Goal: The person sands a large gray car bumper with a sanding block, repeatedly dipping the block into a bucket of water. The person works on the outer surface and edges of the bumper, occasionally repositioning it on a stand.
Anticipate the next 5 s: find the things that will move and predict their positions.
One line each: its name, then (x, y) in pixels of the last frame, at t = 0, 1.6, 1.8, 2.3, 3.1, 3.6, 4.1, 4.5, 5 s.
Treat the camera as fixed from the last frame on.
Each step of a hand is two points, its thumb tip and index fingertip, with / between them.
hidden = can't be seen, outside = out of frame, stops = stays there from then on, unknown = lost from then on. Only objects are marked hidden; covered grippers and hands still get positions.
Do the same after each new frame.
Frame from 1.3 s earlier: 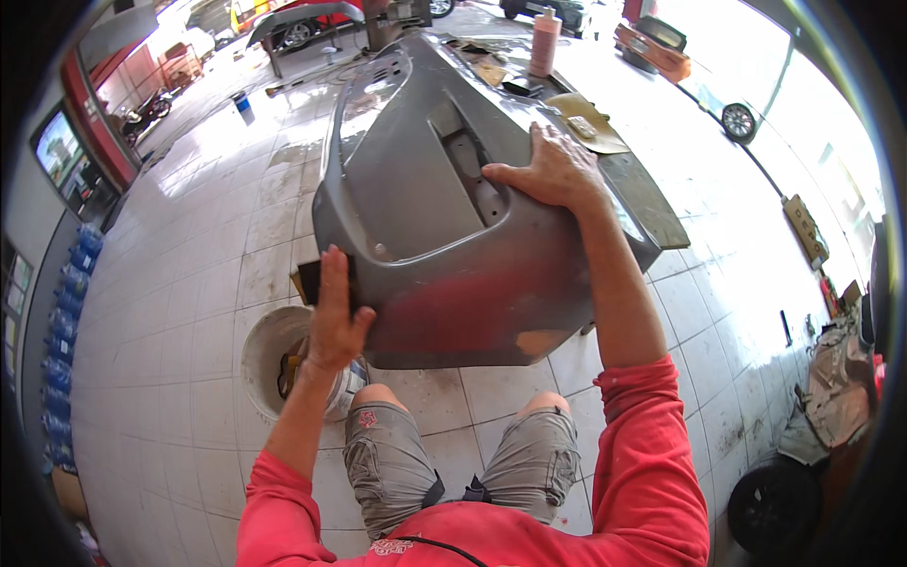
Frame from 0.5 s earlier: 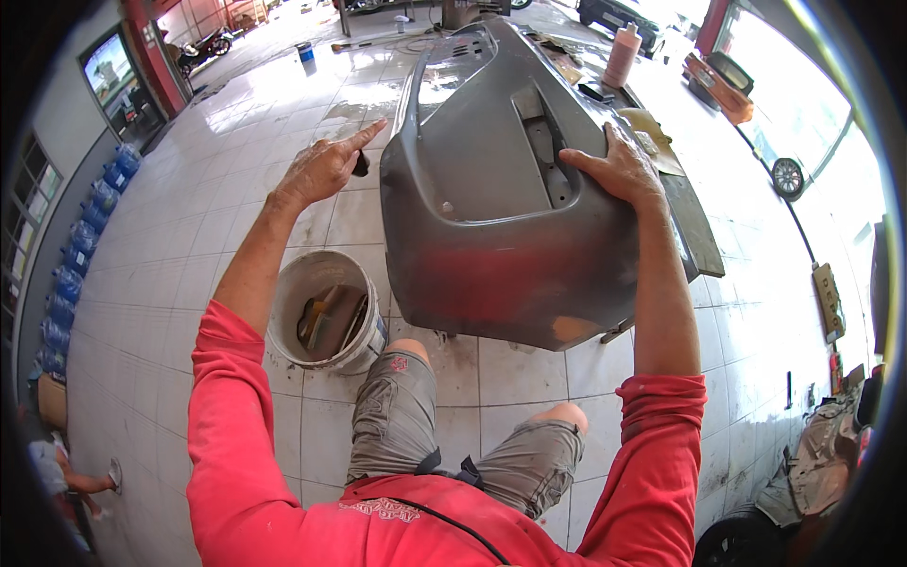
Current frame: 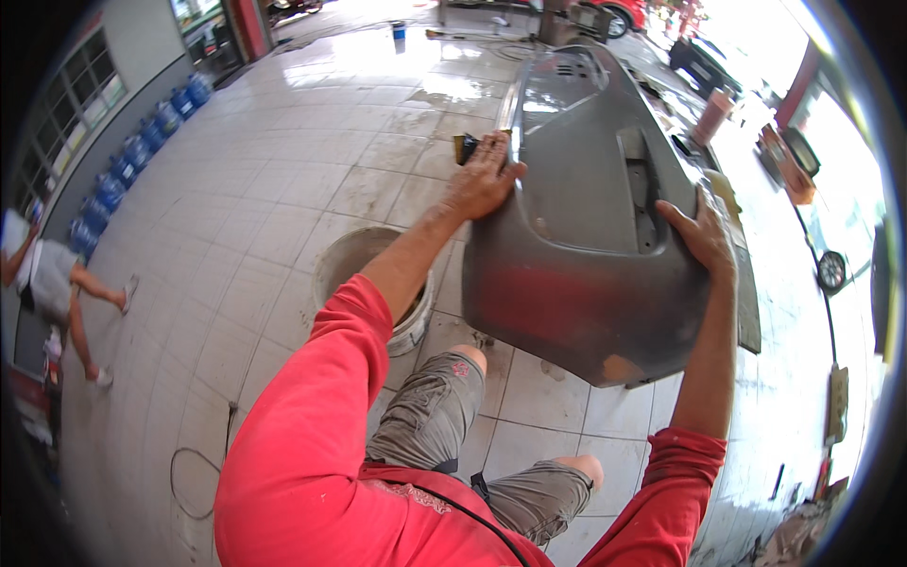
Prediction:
thin black sanding pad with yellow sandpaper: (473, 147) (481, 217) (479, 145) (484, 141) (473, 196) (474, 195) (464, 233) (460, 233) (463, 243)
left hand: (521, 181)/(504, 142) (515, 256)/(509, 199) (514, 179)/(505, 140) (530, 169)/(511, 133) (511, 234)/(499, 183) (486, 207)/(473, 200) (499, 242)/(472, 211) (493, 236)/(471, 214) (494, 253)/(474, 222)

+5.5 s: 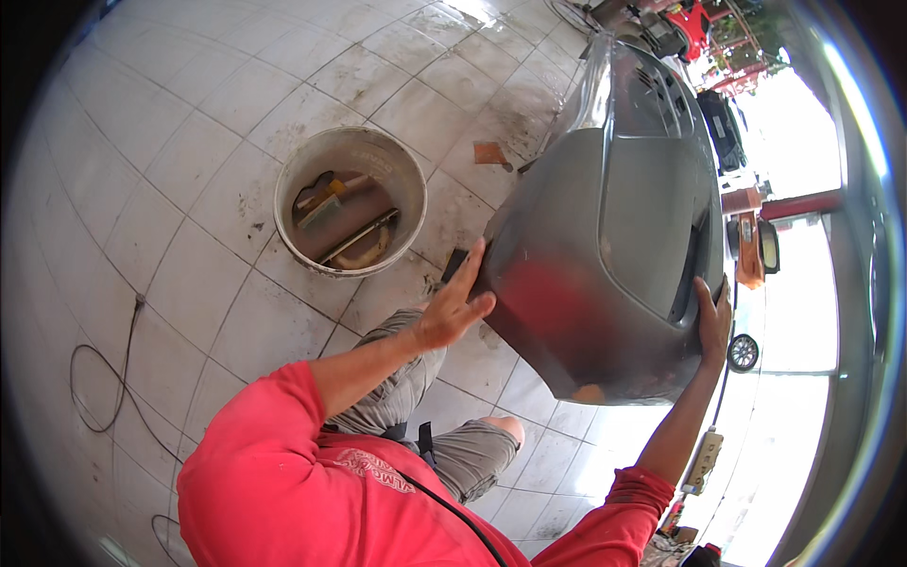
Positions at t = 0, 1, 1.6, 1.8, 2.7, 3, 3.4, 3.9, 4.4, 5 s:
large gray car bumper: (616, 241) (597, 246) (596, 231) (605, 245) (603, 249) (610, 239) (618, 250) (636, 250) (615, 249) (613, 250)
thin black sanding pad with yellow sandpaper: (459, 265) (568, 130) (678, 338) (571, 237) (597, 263) (683, 333) (623, 277) (669, 292) (597, 154) hidden
left hand: (491, 295)/(480, 242) (599, 200)/(596, 147) (643, 402)/(686, 355) (574, 308)/(588, 230) (580, 340)/(618, 273) (641, 394)/(688, 348) (594, 349)/(638, 293) (640, 350)/(676, 313) (607, 151)/(611, 123) (514, 179)/(526, 151)
right hand: (697, 280)/(723, 272) (688, 264)/(718, 266) (703, 272)/(713, 259) (696, 307)/(699, 282) (693, 320)/(699, 296) (698, 317)/(701, 293) (700, 310)/(700, 296) (696, 332)/(703, 327) (657, 289)/(673, 276) (693, 299)/(704, 298)

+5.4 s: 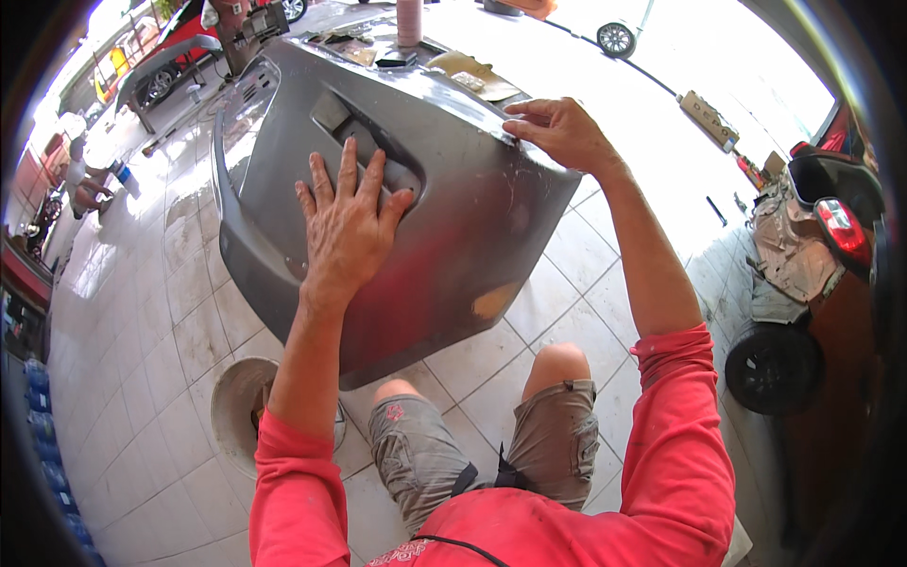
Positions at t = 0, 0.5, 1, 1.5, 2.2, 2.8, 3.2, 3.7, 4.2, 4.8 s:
large gray car bumper: (390, 198) (388, 177) (368, 175) (378, 187) (383, 236) (383, 236) (377, 238) (392, 223) (394, 242) (387, 227)
thick black sanding block with sandpaper: (395, 60) (395, 60) (378, 69) (393, 32) (231, 378) (322, 452) (272, 444) (307, 460) (363, 513) (457, 411)
left hand: (403, 194)/(378, 156) (380, 204)/(365, 170) (369, 205)/(354, 176) (368, 201)/(347, 167) (240, 393)/(213, 380) (329, 454)/(308, 448) (298, 440)/(292, 436) (335, 455)/(332, 457) (395, 509)/(383, 506) (505, 400)/(469, 411)
right hand: (506, 128)/(508, 112) (419, 67)/(418, 37) (387, 73)/(369, 59) (401, 13)/(402, 6) (195, 359)/(182, 341) (367, 434)/(350, 416) (453, 196)/(450, 132) (462, 126)/(448, 98) (443, 140)/(434, 93) (508, 419)/(455, 388)

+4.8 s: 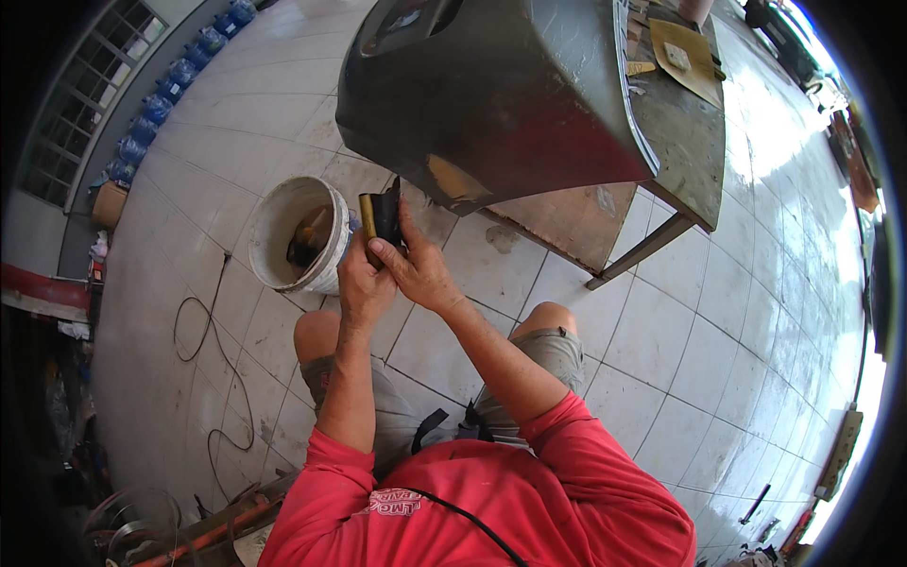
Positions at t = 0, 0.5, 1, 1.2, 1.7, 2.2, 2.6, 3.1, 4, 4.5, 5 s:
thick black sanding block with sandpaper: (380, 218) (394, 267) (371, 279) (379, 270) (385, 279) (392, 281) (384, 261) (382, 270) (354, 241) (303, 222) (389, 70)
left hand: (404, 252)/(383, 227) (412, 288)/(376, 261) (382, 288)/(353, 258) (392, 284)/(358, 251) (400, 294)/(357, 257) (382, 277)/(377, 249) (370, 280)/(383, 259) (353, 272)/(385, 257) (368, 246)/(367, 239) (291, 205)/(312, 207) (435, 52)/(425, 24)
right hand: (371, 243)/(397, 205) (407, 259)/(395, 261) (422, 269)/(416, 249) (405, 271)/(400, 264) (413, 259)/(421, 259) (399, 265)/(407, 260) (385, 302)/(379, 279) (381, 301)/(395, 231) (529, 65)/(587, 13) (508, 65)/(555, 5) (442, 96)/(425, 34)

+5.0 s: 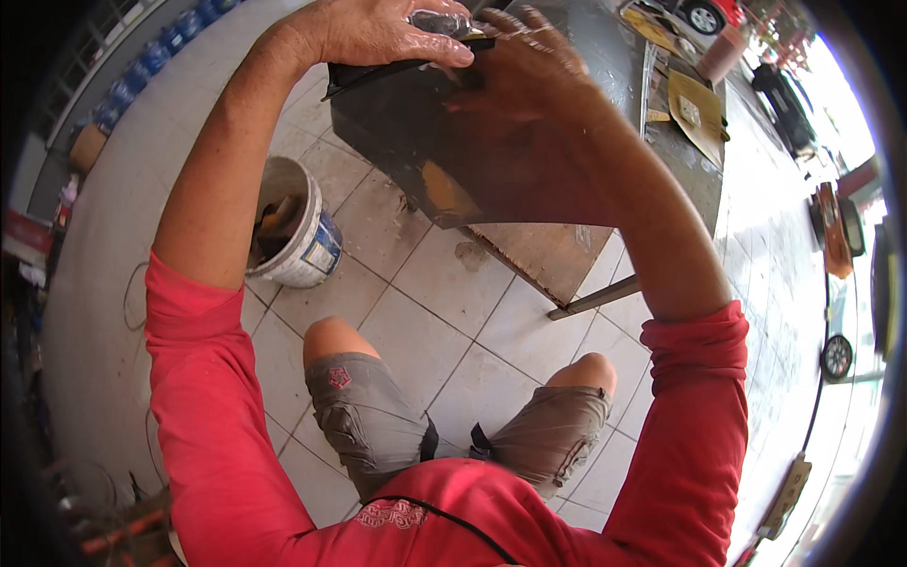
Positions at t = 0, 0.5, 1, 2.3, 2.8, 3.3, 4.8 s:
large gray car bumper: (496, 106) (487, 86) (477, 93) (487, 90) (482, 97) (483, 99) (449, 71)
thick black sanding block with sandpaper: (404, 60) (458, 209) (401, 173) (465, 212) (397, 169) (414, 168) (346, 171)
left hand: (461, 51)/(454, 20) (486, 210)/(446, 188) (395, 145)/(362, 144) (487, 225)/(457, 201) (413, 162)/(373, 147) (419, 151)/(381, 154) (318, 157)/(335, 150)
right hand: (452, 99)/(450, 31) (506, 58)/(506, 7) (497, 61)/(499, 5) (523, 37)/outside (524, 37)/outside (524, 43)/outside (447, 80)/(508, 22)

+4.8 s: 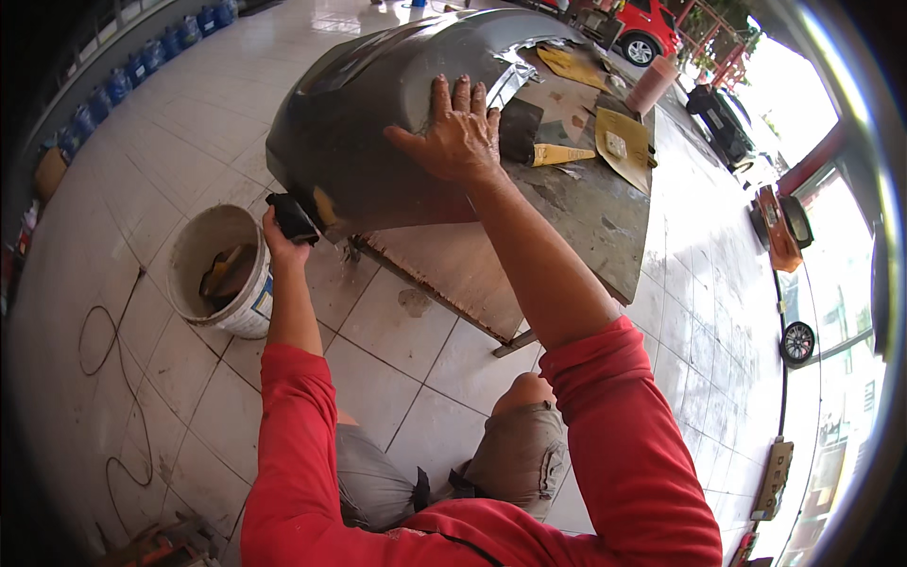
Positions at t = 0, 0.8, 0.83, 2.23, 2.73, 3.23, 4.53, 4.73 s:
large gray car bumper: (390, 120) (432, 151) (440, 163) (447, 151) (439, 142) (424, 129) (445, 148) (441, 145)
thick black sanding block with sandpaper: (293, 218) (335, 234) (349, 242) (376, 221) (396, 243) (366, 208) (403, 248) (363, 227)
left hand: (267, 204)/(283, 197) (297, 202)/(322, 188) (308, 216)/(331, 202) (378, 208)/(338, 206) (393, 217)/(359, 216) (368, 193)/(337, 201) (416, 243)/(381, 232) (381, 227)/(347, 219)
right hand: (387, 131)/(445, 73) (481, 101)/(539, 64) (490, 112)/(547, 72) (401, 100)/(420, 83) (388, 104)/(406, 79) (397, 98)/(414, 76) (401, 109)/(413, 85) (400, 108)/(410, 83)

